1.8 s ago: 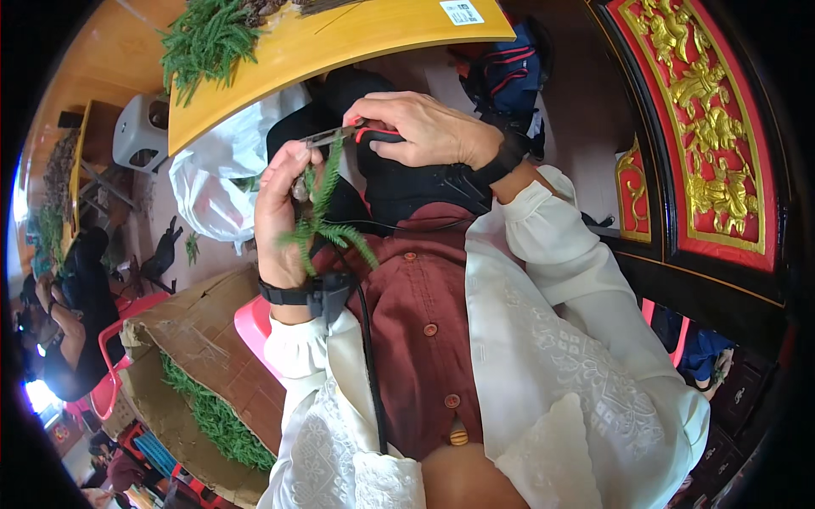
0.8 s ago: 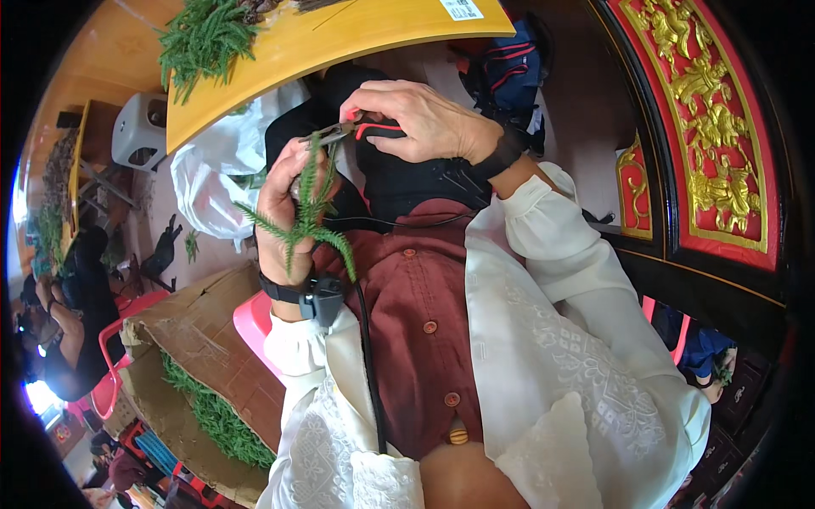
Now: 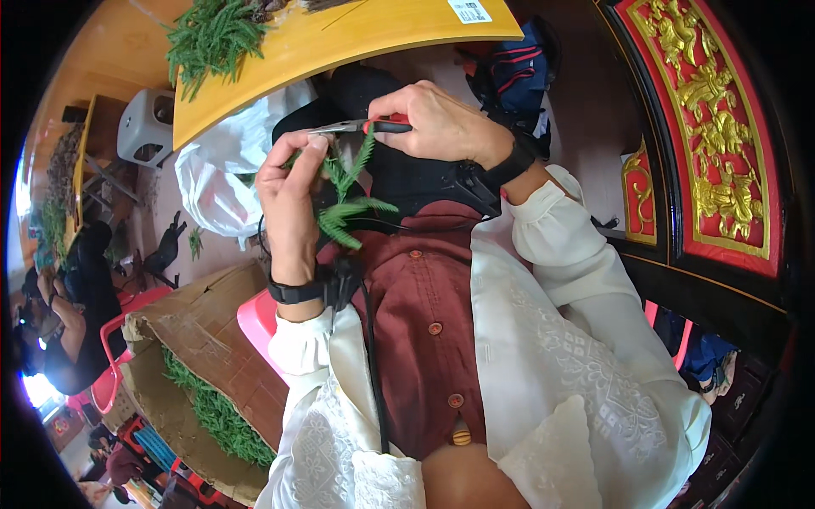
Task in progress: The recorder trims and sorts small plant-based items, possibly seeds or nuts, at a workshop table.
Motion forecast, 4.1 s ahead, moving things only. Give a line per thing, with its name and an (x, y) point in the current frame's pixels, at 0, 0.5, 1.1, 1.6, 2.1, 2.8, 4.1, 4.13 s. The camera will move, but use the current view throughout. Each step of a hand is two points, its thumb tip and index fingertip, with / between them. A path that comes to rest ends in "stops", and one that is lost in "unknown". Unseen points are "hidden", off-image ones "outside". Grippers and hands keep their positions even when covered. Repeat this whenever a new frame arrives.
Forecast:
red and black needle-nose pliers: (371, 126) (355, 128) (344, 135) (342, 134) (341, 135) (278, 143) (337, 147) (338, 147)
green fir sprig with pine cone: (341, 193) (333, 184) (325, 182) (325, 184) (325, 185) (286, 183) (319, 183) (319, 183)
left hand: (319, 139)/(326, 141) (299, 136)/(303, 136) (292, 142)/(291, 142) (291, 139)/(294, 137) (291, 141)/(294, 140) (254, 162)/(255, 157) (294, 148)/(293, 144) (294, 148)/(293, 144)
right hand: (382, 141)/(384, 127) (365, 148)/(372, 136) (356, 153)/(364, 142) (353, 151)/(367, 143) (350, 151)/(366, 141) (307, 132)/(302, 117) (348, 180)/(352, 168) (350, 180)/(354, 169)

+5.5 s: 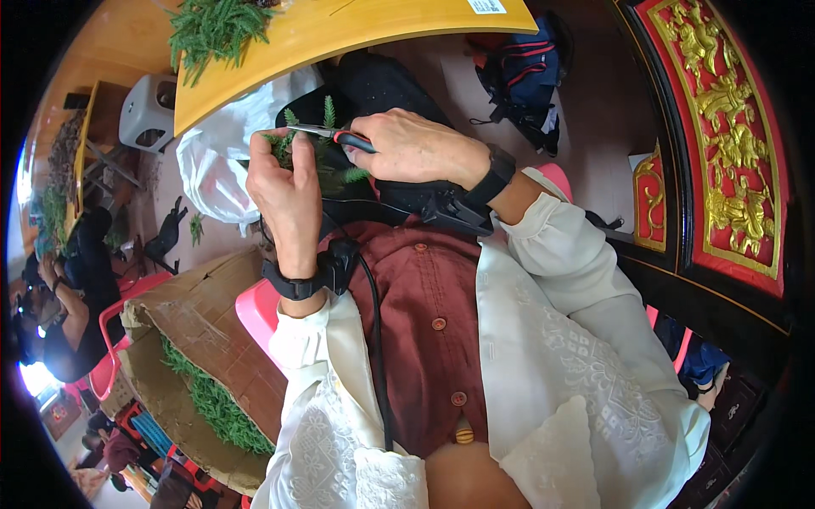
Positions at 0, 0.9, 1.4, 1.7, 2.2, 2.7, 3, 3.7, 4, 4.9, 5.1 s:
red and black needle-nose pliers: (340, 136) (362, 118) (404, 68) (405, 74) (403, 66) (433, 1) outside outside stops
green fir sprig with pine cone: (321, 159) (370, 113) (397, 3) hidden hidden hidden hidden hidden hidden hidden hidden
left hand: (300, 134)/(289, 136) (330, 83)/(322, 72) outside unknown
right hand: (357, 154)/(369, 150) (421, 87)/(417, 76) (517, 44)/(508, 47) (522, 39)/(515, 48) (523, 20)/(519, 24) outside outside (382, 8)/outside outside outside outside

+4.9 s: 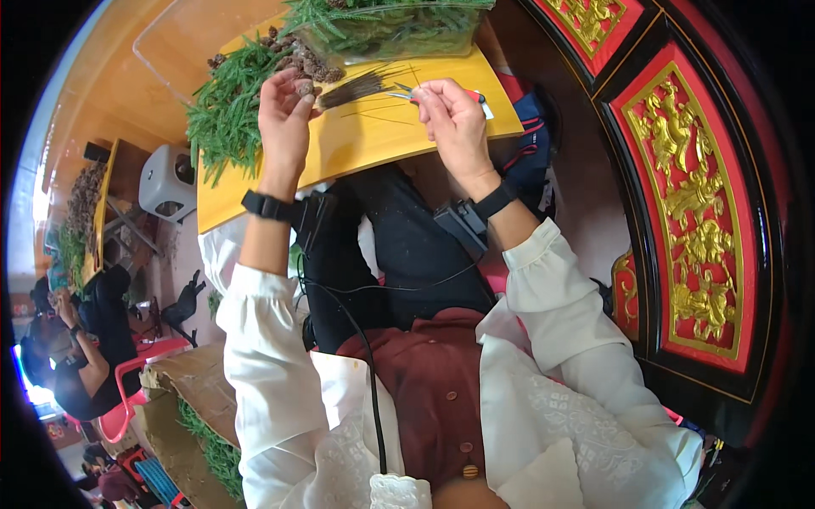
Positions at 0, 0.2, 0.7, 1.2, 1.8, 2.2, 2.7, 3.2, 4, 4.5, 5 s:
small brown pine cone: (304, 88) (301, 153) (237, 337) (230, 358) (226, 369) (216, 376) (212, 380) (221, 382) (232, 377) (229, 382) (231, 391)
thin brown wire: (405, 98) (368, 135) (248, 350) (237, 364) (238, 374) (223, 383) (217, 384) (222, 386) (230, 385) (229, 390) (231, 397)
left hand: (310, 96)/(294, 74) (307, 164)/(282, 132) (242, 349)/(216, 325) (238, 366)/(214, 345) (236, 372)/(209, 358) (222, 382)/(206, 367) (214, 386)/(205, 372) (223, 389)/(213, 372) (221, 385)/(221, 369) (219, 390)/(218, 375) (222, 398)/(222, 384)
right hand: (422, 95)/(417, 98) (391, 137)/(377, 129) (260, 341)/(253, 338) (252, 361)/(246, 358) (248, 372)/(245, 371) (232, 381)/(228, 379) (224, 382)/(220, 380) (228, 384)/(226, 383) (234, 381)/(234, 380) (234, 387)/(233, 385) (237, 393)/(235, 391)

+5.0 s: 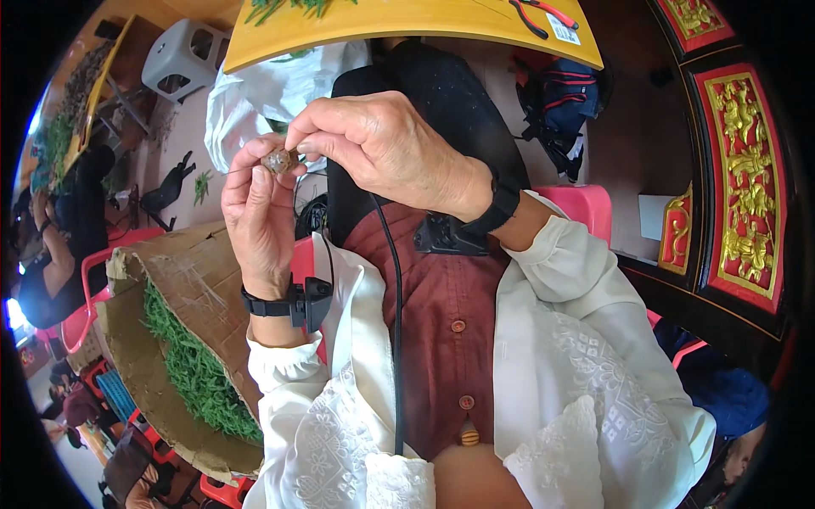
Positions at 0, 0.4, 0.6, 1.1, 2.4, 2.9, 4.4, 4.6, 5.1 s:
small brown pine cone: (280, 160) (290, 166) (295, 163) (300, 161) (272, 176) (287, 171) (283, 187) (288, 188) (316, 157)
thin brown wire: (290, 153) (286, 162) (273, 163) (285, 157) (289, 165) (283, 134) (289, 165) (291, 164) (310, 137)
left hand: (254, 171)/(265, 144) (267, 174)/(277, 151) (274, 168)/(282, 147) (262, 162)/(283, 146) (261, 163)/(262, 158) (273, 161)/(271, 144) (267, 177)/(298, 187) (272, 178)/(302, 188) (301, 148)/(330, 162)
right hand: (307, 146)/(305, 139) (312, 147)/(309, 137) (315, 146)/(312, 136) (322, 132)/(324, 124) (300, 117)/(297, 118) (289, 138)/(286, 141) (307, 165)/(293, 158) (310, 165)/(298, 158) (337, 133)/(331, 132)

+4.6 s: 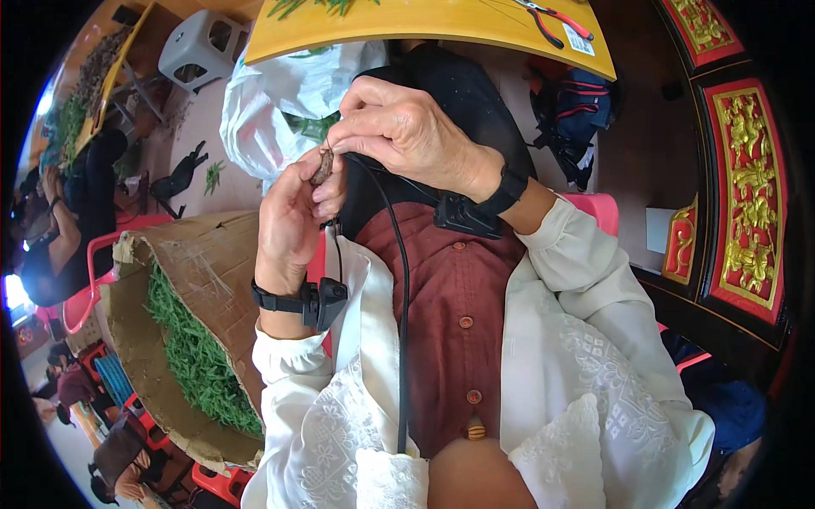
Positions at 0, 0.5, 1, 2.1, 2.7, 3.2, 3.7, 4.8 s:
small brown pine cone: (322, 167) (355, 137) hidden (367, 137) (410, 113) (455, 90) (594, 53) (591, 13)
thin brown wire: (327, 144) (351, 118) hidden (355, 104) hidden hidden (594, 31) outside
left hand: (307, 157)/(336, 168) (342, 128)/(367, 144) (389, 126)/(379, 119) (344, 129)/(380, 138) (328, 112)/(336, 122) (481, 101)/(445, 96) outside unknown
right hand: (345, 146)/(335, 139) (379, 116)/(372, 116) (412, 103)/(420, 106) (382, 118)/(378, 109) (352, 77)/(344, 72) (464, 55)/(441, 73) (608, 47)/(594, 48) (594, 2)/(582, 8)

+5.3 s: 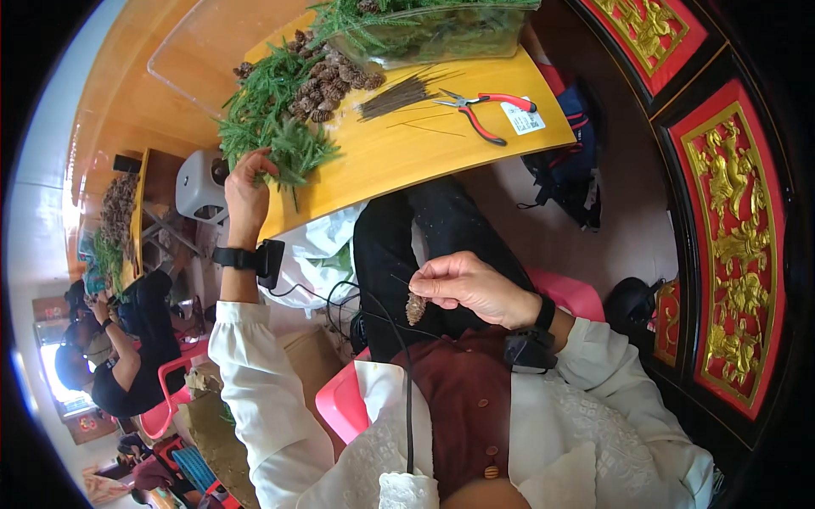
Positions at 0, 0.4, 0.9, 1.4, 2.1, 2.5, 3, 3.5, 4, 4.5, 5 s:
small brown pine cone: (415, 307) (413, 305) (428, 301) (436, 327) (434, 383) (410, 422) (420, 397) (426, 379) (428, 382) (436, 386) hidden
thin brown wire: (405, 282) (404, 282) (418, 279) (425, 304) (424, 366) hidden hidden hidden hidden hidden hidden
green fir sprig: (290, 153) (285, 150) (338, 148) (329, 164) (308, 359) (383, 387) (387, 377) (402, 363) (408, 368) (415, 368) (418, 375)
left hand: (255, 176)/(267, 169) (252, 127)/(251, 128) (331, 152)/(308, 156) (319, 178)/(297, 163) (285, 364)/(280, 342) (372, 379)/(341, 359) (375, 390)/(363, 370) (381, 385)/(372, 368) (374, 385)/(376, 371) (387, 381)/(381, 365) (399, 382)/(399, 371)
right hand: (416, 286)/(412, 293) (415, 284)/(410, 290) (429, 282)/(423, 289) (438, 309)/(431, 314) (439, 371)/(434, 371) (416, 415)/(416, 413) (425, 395)/(425, 393) (426, 373)/(423, 366) (427, 378)/(424, 369) (435, 378)/(438, 371) (431, 380)/(435, 377)

